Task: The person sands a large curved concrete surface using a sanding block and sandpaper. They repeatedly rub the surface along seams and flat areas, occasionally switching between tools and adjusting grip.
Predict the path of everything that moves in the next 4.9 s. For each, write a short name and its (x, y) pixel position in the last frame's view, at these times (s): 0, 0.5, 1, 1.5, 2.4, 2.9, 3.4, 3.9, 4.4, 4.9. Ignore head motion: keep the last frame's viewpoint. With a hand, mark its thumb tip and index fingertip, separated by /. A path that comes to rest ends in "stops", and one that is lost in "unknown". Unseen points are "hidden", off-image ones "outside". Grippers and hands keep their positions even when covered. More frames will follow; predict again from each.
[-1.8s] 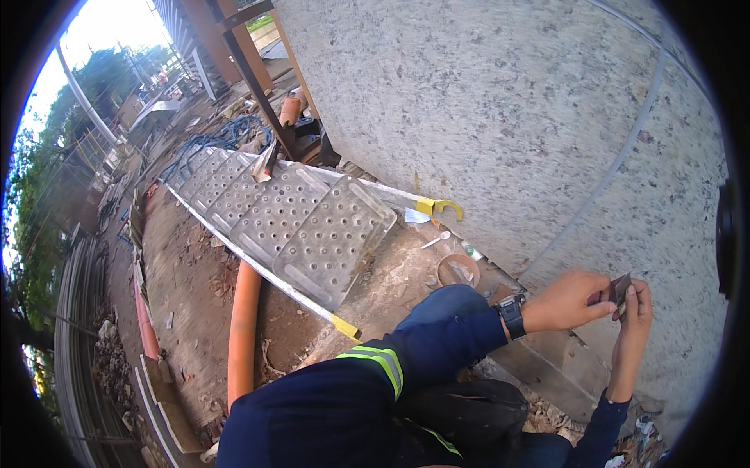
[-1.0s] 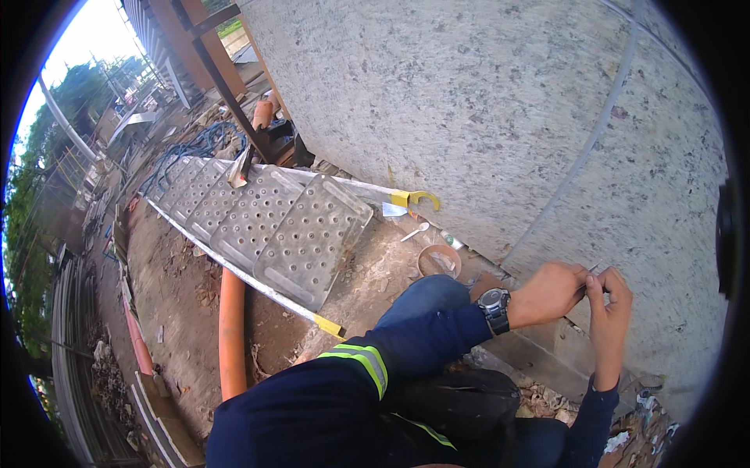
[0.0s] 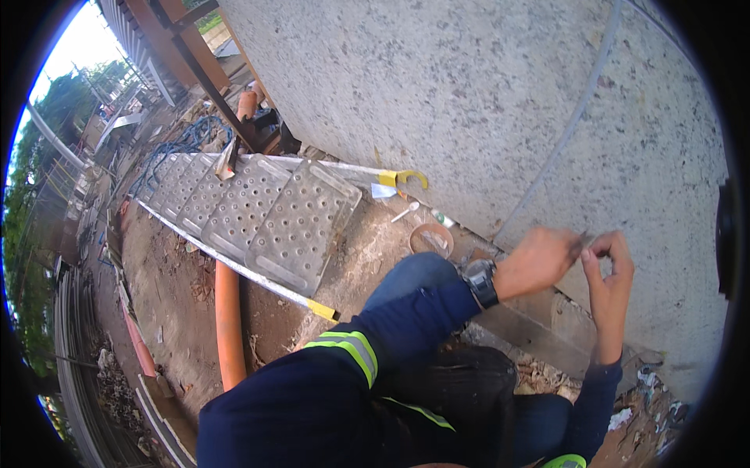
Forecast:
metal scraper with white handle: (580, 245) (576, 244) (604, 267) (659, 299) (610, 177) (553, 152) (551, 185) (527, 184) (498, 187) (476, 205)
maroon sandpaper: hidden (552, 294) (554, 332) (624, 300) (562, 195) (523, 196) (490, 176) (489, 170) (467, 175) (463, 176)
left hand: (574, 255)/(571, 251) (570, 268)/(541, 281) (585, 310)/(563, 301) (556, 226)/(572, 228) (506, 196)/(572, 184) (451, 152)/(524, 174) (484, 171)/(495, 170) (470, 163)/(492, 151) (434, 163)/(480, 153) (424, 156)/(471, 146)
right hand: (583, 255)/(593, 250) (576, 282)/(585, 241) (589, 303)/(582, 281) (651, 309)/(652, 288) (629, 181)/(602, 156) (555, 185)/(546, 178) (563, 207)/(550, 206) (529, 213)/(526, 175) (496, 221)/(493, 176) (474, 242)/(466, 193)

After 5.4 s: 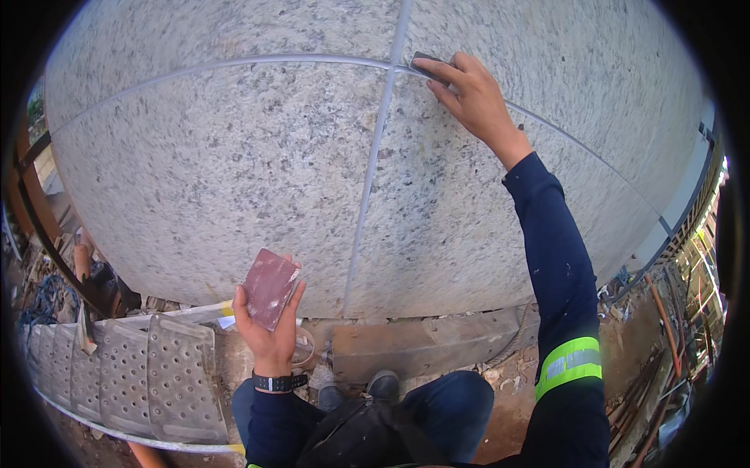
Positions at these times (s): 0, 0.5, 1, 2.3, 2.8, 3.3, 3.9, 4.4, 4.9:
metal scraper with white handle: (430, 66) (413, 61) (426, 64) (407, 98) (414, 94) (417, 74) (422, 71) (408, 84) (402, 86)
right hand: (433, 84)/(418, 62) (419, 77)/(401, 60) (429, 79)/(412, 62) (406, 109)/(403, 88) (414, 110)/(410, 85) (423, 87)/(409, 68) (424, 82)/(412, 64) (416, 95)/(406, 77) (402, 97)/(398, 77)

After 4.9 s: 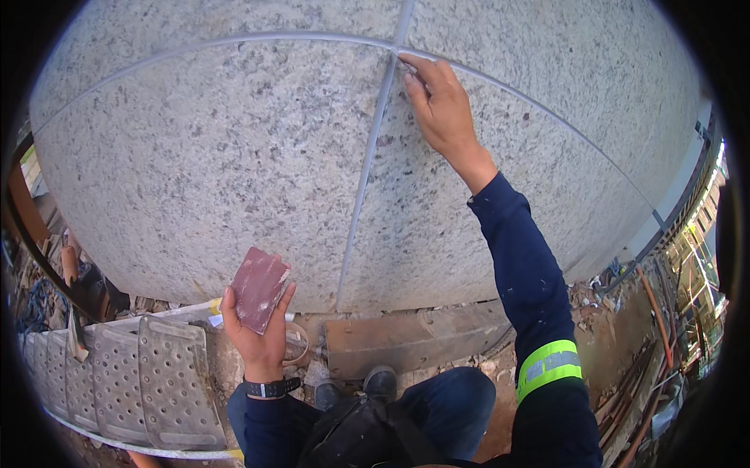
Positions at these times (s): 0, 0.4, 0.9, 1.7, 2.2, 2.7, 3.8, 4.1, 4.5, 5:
metal scraper with white handle: (408, 69) (402, 78) (410, 69) (401, 97) (387, 130) (400, 148) (388, 105) (385, 113) (382, 123) (380, 132)
right hand: (407, 81)/(403, 59) (403, 90)/(397, 68) (412, 84)/(403, 60) (411, 107)/(396, 83) (403, 139)/(389, 117) (395, 160)/(398, 142) (404, 89)/(404, 79) (394, 94)/(395, 83) (393, 109)/(393, 98) (392, 143)/(395, 132)

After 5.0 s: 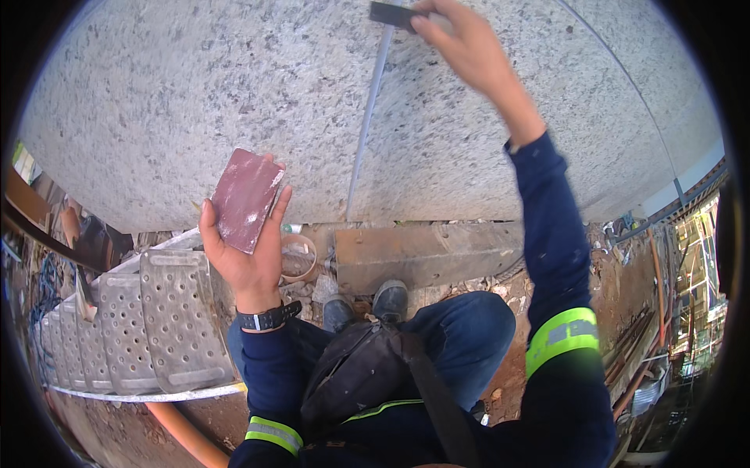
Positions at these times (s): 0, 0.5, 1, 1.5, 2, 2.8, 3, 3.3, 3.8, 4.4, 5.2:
metal scraper with white handle: (396, 16) (395, 120) (396, 122) (415, 158) outside outside outside outside outside outside outside
maroon sandpaper: (246, 200) (245, 202) (252, 186) outside (259, 34) (263, 33) (261, 35) (260, 36) (258, 36) (262, 35) (264, 33)
left hand: (202, 202)/(240, 161) (205, 203)/(242, 163) (240, 191)/(231, 163) (217, 8)/outside (303, 52)/(280, 4) (309, 54)/(286, 4) stops
right hand: (411, 28)/(414, 18) (395, 124)/(401, 121) (397, 130)/(399, 113) (421, 165)/(415, 135) outside outside outside outside outside outside outside

